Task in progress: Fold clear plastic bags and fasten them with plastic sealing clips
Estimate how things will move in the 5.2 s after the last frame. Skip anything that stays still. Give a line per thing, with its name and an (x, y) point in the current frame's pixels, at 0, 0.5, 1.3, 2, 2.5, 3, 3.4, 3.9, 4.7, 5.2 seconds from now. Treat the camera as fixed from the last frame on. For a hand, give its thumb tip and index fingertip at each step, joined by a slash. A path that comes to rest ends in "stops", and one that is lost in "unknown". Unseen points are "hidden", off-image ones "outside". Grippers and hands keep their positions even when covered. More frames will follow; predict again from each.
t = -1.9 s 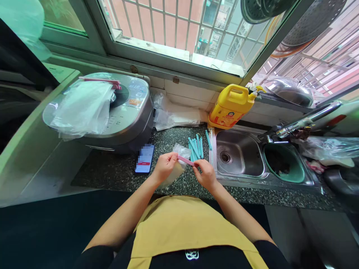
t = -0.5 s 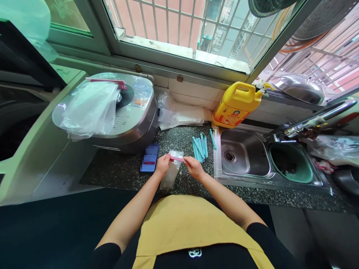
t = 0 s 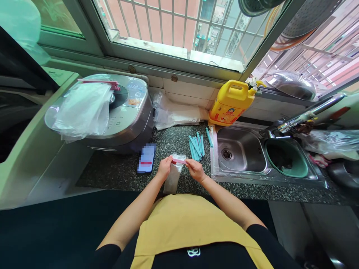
pink sealing clip: (179, 161) (180, 162) (187, 162) (191, 150) (192, 149) (188, 153) (188, 154) (187, 157) (182, 156) (183, 155)
clear plastic bag: (174, 174) (176, 175) (173, 163) (181, 166) (181, 164) (181, 167) stops
left hand: (173, 153)/(175, 163) (173, 154)/(175, 164) (168, 154)/(170, 162) (179, 163)/(174, 151) (180, 159)/(178, 162) (181, 158)/(179, 162) (183, 156)/(180, 160) (180, 153)/(180, 153) (178, 154)/(177, 154) (179, 156)/(178, 156)
right hand: (187, 165)/(182, 161) (188, 166)/(184, 163) (189, 168)/(190, 169) (191, 156)/(192, 159) (192, 162)/(194, 160) (197, 163)/(192, 155) (197, 161)/(194, 154) (196, 162)/(191, 155) (194, 159)/(192, 151) (194, 157)/(192, 157)

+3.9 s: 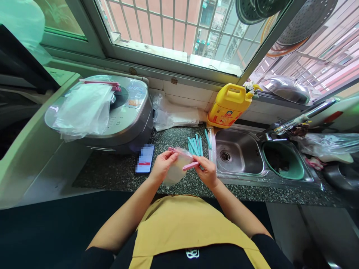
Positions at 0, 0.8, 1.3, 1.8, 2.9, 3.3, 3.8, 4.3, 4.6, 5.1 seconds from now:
pink sealing clip: (185, 158) (181, 156) (181, 155) (184, 158) (185, 163) (184, 164) (184, 163) (182, 168) (182, 163) (182, 151)
clear plastic bag: (177, 167) (178, 166) (178, 167) (182, 166) (184, 168) (183, 169) (183, 168) (182, 173) (180, 171) (179, 160)
left hand: (179, 154)/(179, 154) (176, 155)/(175, 154) (178, 157)/(177, 156) (175, 159)/(175, 158) (178, 165)/(178, 164) (178, 165)/(178, 164) (177, 164)/(177, 164) (176, 168)/(175, 170) (174, 163)/(174, 165) (180, 154)/(177, 149)
right hand: (194, 163)/(189, 156) (192, 159)/(190, 152) (192, 157)/(191, 158) (194, 162)/(193, 158) (195, 163)/(195, 165) (194, 165)/(191, 167) (193, 165)/(190, 166) (192, 169)/(190, 171) (191, 164)/(189, 167) (191, 154)/(189, 156)

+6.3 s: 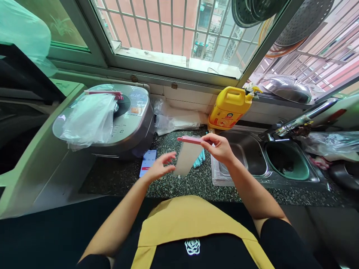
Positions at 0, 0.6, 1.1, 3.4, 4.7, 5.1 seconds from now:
pink sealing clip: (190, 140) (191, 136) (185, 129) (116, 88) stops
clear plastic bag: (187, 156) (186, 148) (181, 147) (95, 100) stops
left hand: (177, 166)/(177, 156) (186, 135)/(180, 140) (179, 129)/(175, 133) unknown
right hand: (200, 142)/(199, 143) (190, 146)/(192, 149) (187, 163)/(186, 166) (153, 169)/(146, 163) (197, 125)/(195, 125) (199, 119)/(196, 119)

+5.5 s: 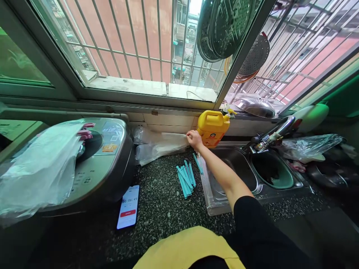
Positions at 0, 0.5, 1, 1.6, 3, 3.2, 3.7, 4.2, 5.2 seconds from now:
clear plastic bag: (169, 140) (176, 163) (191, 203) (185, 209) (181, 194) (181, 193) (185, 204) (192, 208) (187, 200)
right hand: (187, 136)/(185, 137) (184, 165)/(188, 169) (188, 179)/(189, 182) (192, 194)/(189, 195) (213, 178)/(213, 179) (219, 181)/(219, 181) (219, 194)/(219, 197) (218, 203)/(217, 205) (192, 222)/(187, 216)

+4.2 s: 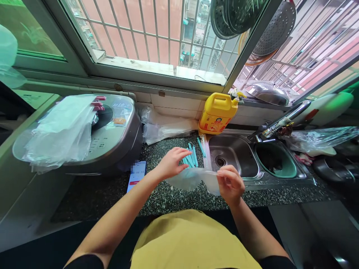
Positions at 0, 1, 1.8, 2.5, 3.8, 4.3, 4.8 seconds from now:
clear plastic bag: (194, 179) (189, 172) (183, 164) (185, 170) (184, 173) (178, 168) (176, 167)
left hand: (187, 166)/(189, 160) (187, 160)/(192, 160) (160, 180)/(169, 164) (180, 172)/(184, 166) (182, 168)/(180, 166) (163, 160)/(163, 160) (174, 168)/(168, 160)
right hand: (218, 174)/(217, 175) (193, 189)/(188, 183) (195, 164)/(197, 165) (184, 175)/(183, 167) (182, 168)/(183, 170) (195, 169)/(196, 164) (192, 166)/(194, 168)

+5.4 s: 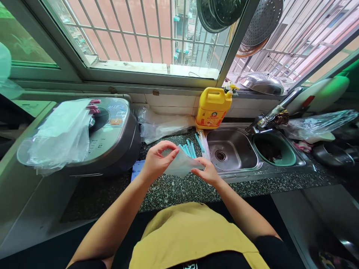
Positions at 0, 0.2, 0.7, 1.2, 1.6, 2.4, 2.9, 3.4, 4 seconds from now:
clear plastic bag: (181, 164) (178, 164) (180, 162) (180, 160) (178, 161) (176, 171) (175, 167) (181, 165) (178, 157)
left hand: (179, 150)/(178, 152) (176, 148)/(174, 150) (179, 151)/(178, 155) (179, 151)/(178, 153) (174, 149)/(173, 152) (171, 163)/(170, 162) (149, 163)/(164, 158) (165, 158)/(166, 158) (165, 153)/(167, 152)
right hand: (190, 169)/(190, 164) (196, 168)/(195, 172) (190, 165)/(188, 156) (187, 163)/(187, 159) (196, 168)/(195, 170) (180, 172)/(181, 175) (185, 166)/(187, 170) (190, 160)/(192, 163) (189, 154)/(191, 151)

